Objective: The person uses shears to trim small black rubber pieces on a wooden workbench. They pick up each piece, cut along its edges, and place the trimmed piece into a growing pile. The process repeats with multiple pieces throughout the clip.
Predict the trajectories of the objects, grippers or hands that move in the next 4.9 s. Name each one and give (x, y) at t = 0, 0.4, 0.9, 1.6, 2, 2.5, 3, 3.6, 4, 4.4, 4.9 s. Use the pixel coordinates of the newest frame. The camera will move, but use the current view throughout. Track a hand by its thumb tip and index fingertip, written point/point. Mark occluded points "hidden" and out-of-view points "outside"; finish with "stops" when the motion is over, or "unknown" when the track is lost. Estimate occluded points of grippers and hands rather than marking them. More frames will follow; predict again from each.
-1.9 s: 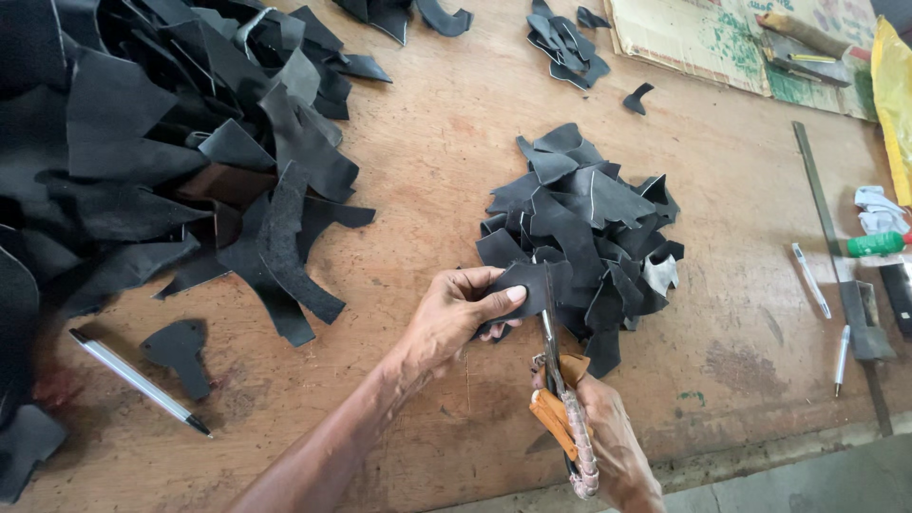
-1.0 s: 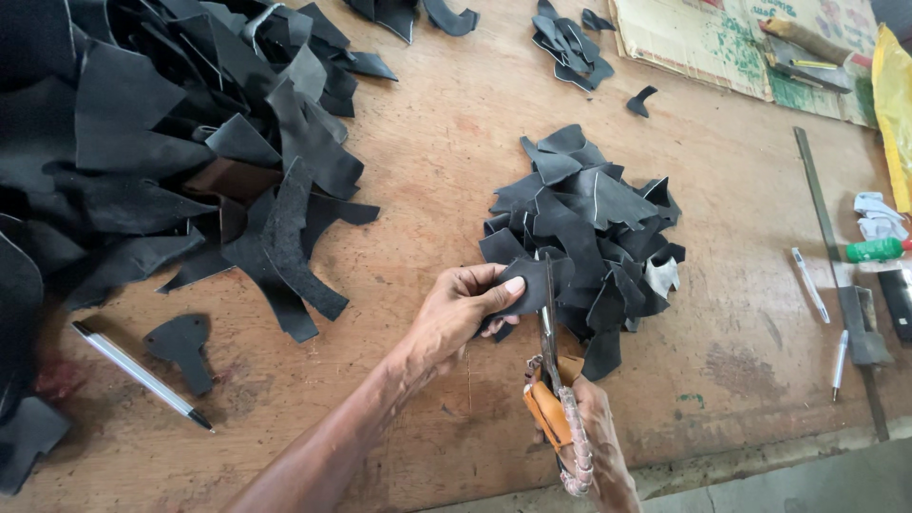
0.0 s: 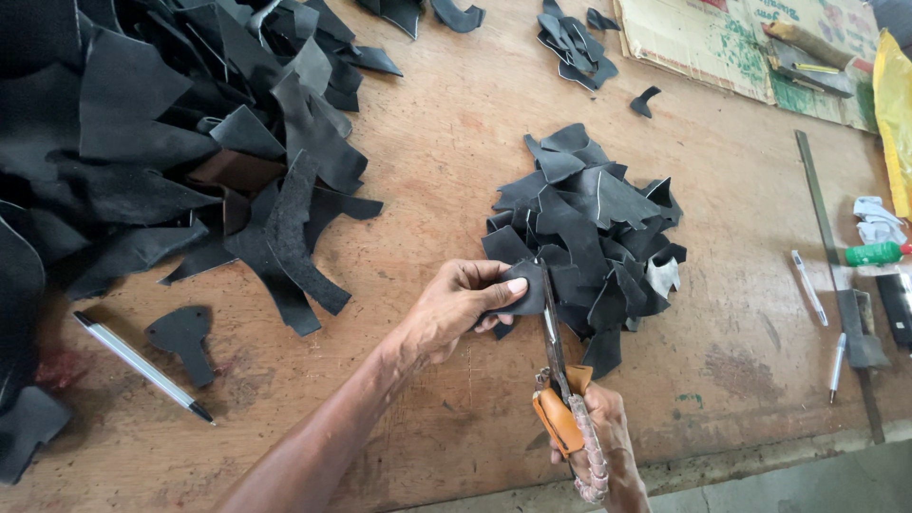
shears with orange and cloth-wrapped handles: (563, 388) (546, 376) (624, 389) (620, 402) (587, 419) (596, 411) (598, 406) (577, 374) (568, 361) stops
small black rubber piece: (524, 288) (515, 296) (606, 311) (594, 330) (564, 364) (537, 327) (557, 309) (549, 277) (538, 273) (535, 277) (538, 283)
left hand: (524, 285)/(529, 289) (517, 291)/(522, 297) (612, 305)/(613, 316) (601, 324)/(603, 329) (569, 359)/(571, 363) (538, 319)/(535, 309) (552, 325)/(550, 280) (549, 295)/(538, 254) (541, 288)/(531, 252) (538, 290)/(527, 255) (540, 298)/(531, 261)
right hand: (558, 393)/(543, 396) (533, 384)/(528, 361) (622, 391)/(604, 392) (618, 406)/(604, 409) (577, 430)/(578, 427) (602, 419)/(580, 410) (602, 412)/(582, 408) (576, 383)/(566, 376) (560, 358)/(549, 359) (562, 369)/(551, 367) (556, 370)/(552, 372)

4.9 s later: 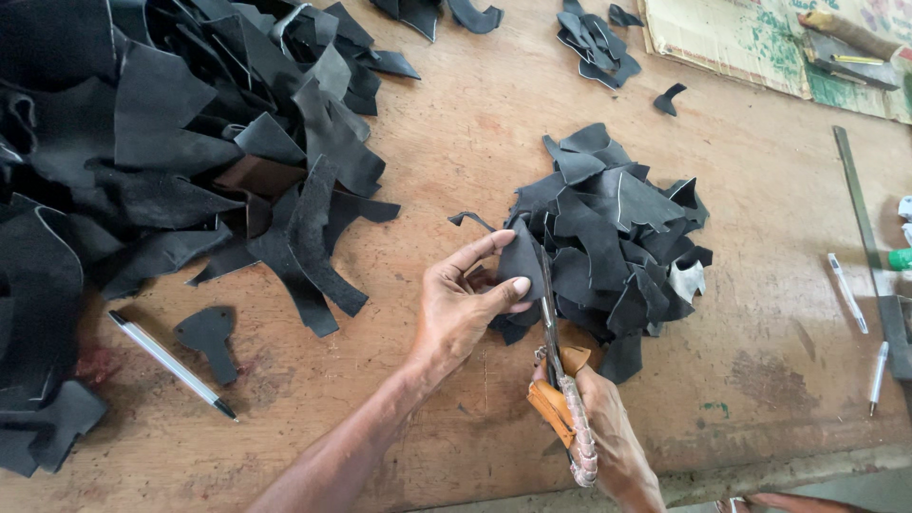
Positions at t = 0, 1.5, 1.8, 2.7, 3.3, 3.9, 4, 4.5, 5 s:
shears with orange and cloth-wrapped handles: (556, 373) (549, 372) (552, 375) (557, 381) (553, 378) (554, 391) (553, 393) (555, 393) (553, 373)
small black rubber piece: (520, 264) (510, 262) (511, 264) (516, 267) (507, 268) (502, 279) (501, 280) (522, 285) (519, 281)
left hand: (522, 284)/(512, 234) (511, 286)/(502, 231) (511, 287)/(502, 232) (513, 288)/(514, 234) (506, 291)/(510, 232) (502, 297)/(513, 241) (499, 301)/(509, 244) (508, 283)/(520, 284) (506, 278)/(522, 281)
right hand: (544, 381)/(540, 382) (540, 382)/(541, 383) (541, 384)/(535, 382) (548, 390)/(539, 386) (550, 382)/(536, 378) (549, 398)/(539, 401) (545, 404)/(537, 409) (546, 401)/(536, 393) (548, 378)/(534, 375)

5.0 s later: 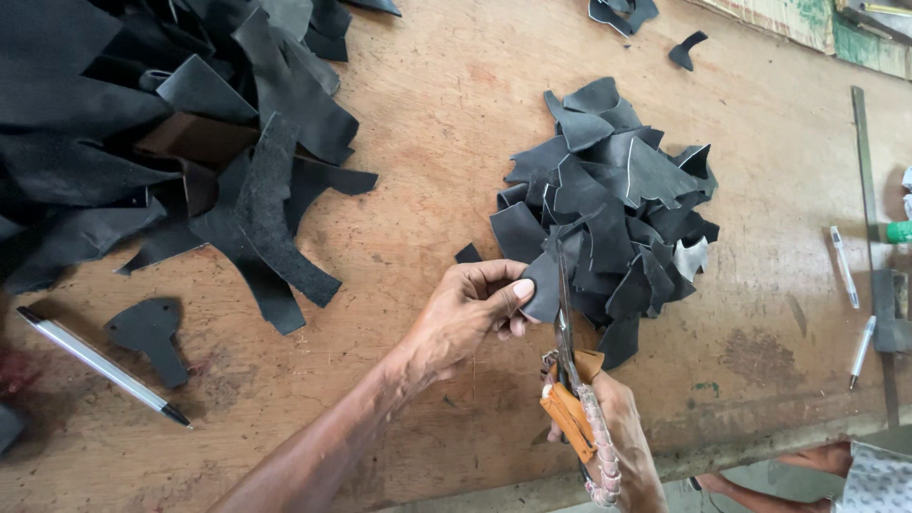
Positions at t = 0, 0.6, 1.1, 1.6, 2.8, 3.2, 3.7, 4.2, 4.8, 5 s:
shears with orange and cloth-wrapped handles: (570, 378) (577, 381) (588, 388) (577, 391) (578, 399) (578, 395) (573, 400) (565, 413) (577, 409) (574, 411)
small black rubber piece: (543, 288) (544, 289) (556, 295) (546, 317) (549, 333) (543, 345) (534, 355) (532, 370) (553, 359) (553, 356)
left hand: (530, 285)/(546, 287) (533, 285)/(547, 285) (540, 296)/(539, 285) (542, 323)/(555, 288) (542, 329)/(543, 295) (539, 329)/(534, 314) (540, 323)/(525, 311) (536, 328)/(545, 303) (546, 325)/(542, 314) (546, 324)/(540, 314)
right hand: (565, 383)/(549, 378) (577, 384)/(559, 378) (590, 386)/(567, 392) (576, 394)/(553, 389) (568, 411)/(556, 400) (559, 406)/(546, 392) (550, 408)/(543, 400) (547, 422)/(547, 413) (571, 401)/(549, 408) (571, 404)/(537, 418)

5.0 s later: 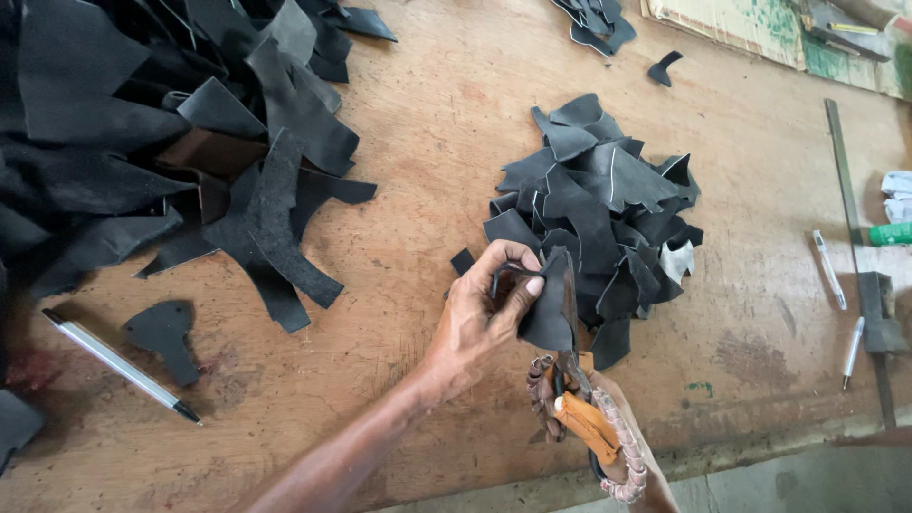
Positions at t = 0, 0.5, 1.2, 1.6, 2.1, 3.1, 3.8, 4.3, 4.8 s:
shears with orange and cloth-wrapped handles: (573, 378) (569, 374) (565, 376) (560, 377) (558, 372) (557, 375) (582, 398) (586, 381) (579, 377)
small black rubber piece: (549, 309) (541, 308) (533, 312) (533, 305) (533, 301) (536, 303) (530, 281) (537, 295) (538, 294)
left hand: (541, 282)/(535, 273) (531, 279)/(524, 273) (528, 280)/(521, 274) (519, 282)/(515, 274) (519, 277)/(515, 270) (521, 282)/(516, 273) (531, 296)/(539, 267) (536, 315)/(555, 278) (538, 314)/(556, 277)
right hand: (570, 371)/(539, 387) (584, 382)/(548, 380) (562, 370)/(543, 380) (554, 377)/(538, 382) (553, 380)/(534, 380) (552, 383)/(537, 394) (574, 415)/(564, 409) (577, 391)/(567, 391) (583, 378)/(559, 377)

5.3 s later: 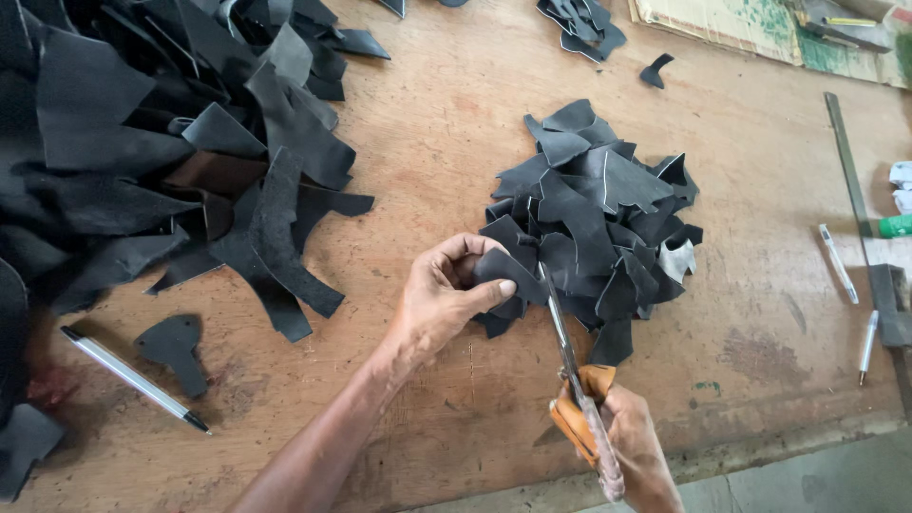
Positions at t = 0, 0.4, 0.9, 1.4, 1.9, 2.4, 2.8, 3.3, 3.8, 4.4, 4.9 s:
shears with orange and cloth-wrapped handles: (576, 388) (554, 389) (550, 378) (552, 373) (556, 367) (557, 371) (558, 372) (556, 372) (556, 378) (561, 382) (568, 370)
small black rubber piece: (509, 272) (502, 257) (505, 256) (503, 254) (509, 259) (509, 260) (513, 260) (511, 258) (510, 261) (515, 263) (518, 258)
left hand: (511, 288)/(504, 256) (495, 266)/(485, 248) (502, 265)/(494, 244) (500, 264)/(492, 246) (515, 285)/(508, 238) (511, 286)/(507, 228) (511, 286)/(507, 223) (509, 284)/(502, 224) (504, 272)/(503, 234) (503, 268)/(506, 246) (488, 255)/(499, 246)
right hand: (571, 399)/(565, 392) (549, 402)/(533, 395) (541, 396)/(531, 382) (551, 383)/(536, 374) (552, 381)/(530, 378) (553, 381)/(537, 378) (547, 382)/(536, 373) (544, 387)/(534, 377) (546, 388)/(536, 384) (548, 386)/(541, 378) (559, 387)/(545, 373)

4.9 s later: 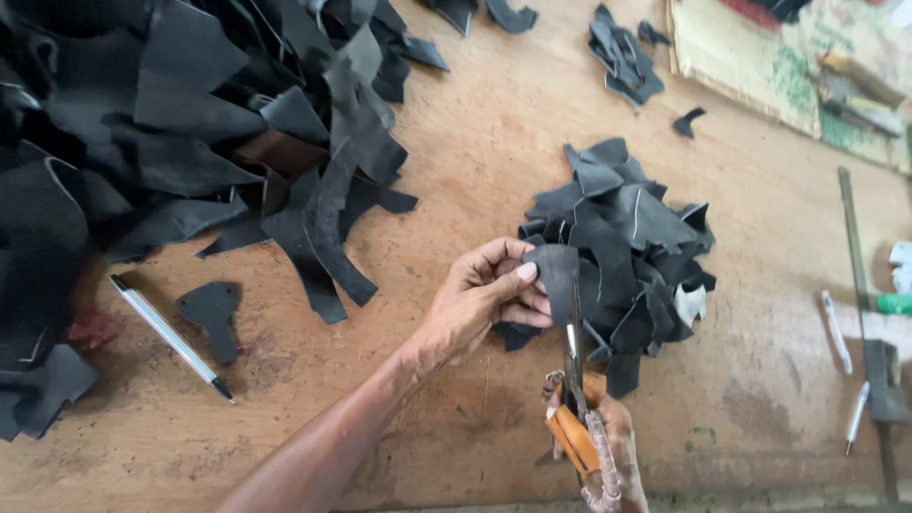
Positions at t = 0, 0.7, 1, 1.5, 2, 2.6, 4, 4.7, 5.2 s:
shears with orange and cloth-wrapped handles: (577, 395) (584, 396) (583, 397) (574, 394) (570, 390) (570, 386) (576, 387) (577, 376) (585, 380)
left hand: (527, 268)/(539, 261) (525, 271)/(536, 267) (524, 269)/(537, 264) (545, 310)/(540, 268) (543, 307)/(539, 258) (551, 310)/(548, 257) (551, 308)/(547, 259) (545, 282)/(532, 255) (549, 284)/(549, 272)
right hand: (566, 410)/(552, 395) (590, 411)/(559, 406) (606, 427)/(556, 401) (575, 404)/(555, 395) (568, 402)/(551, 394) (560, 401)/(552, 397) (573, 398)/(560, 397) (568, 379)/(549, 372) (574, 376)/(551, 387)

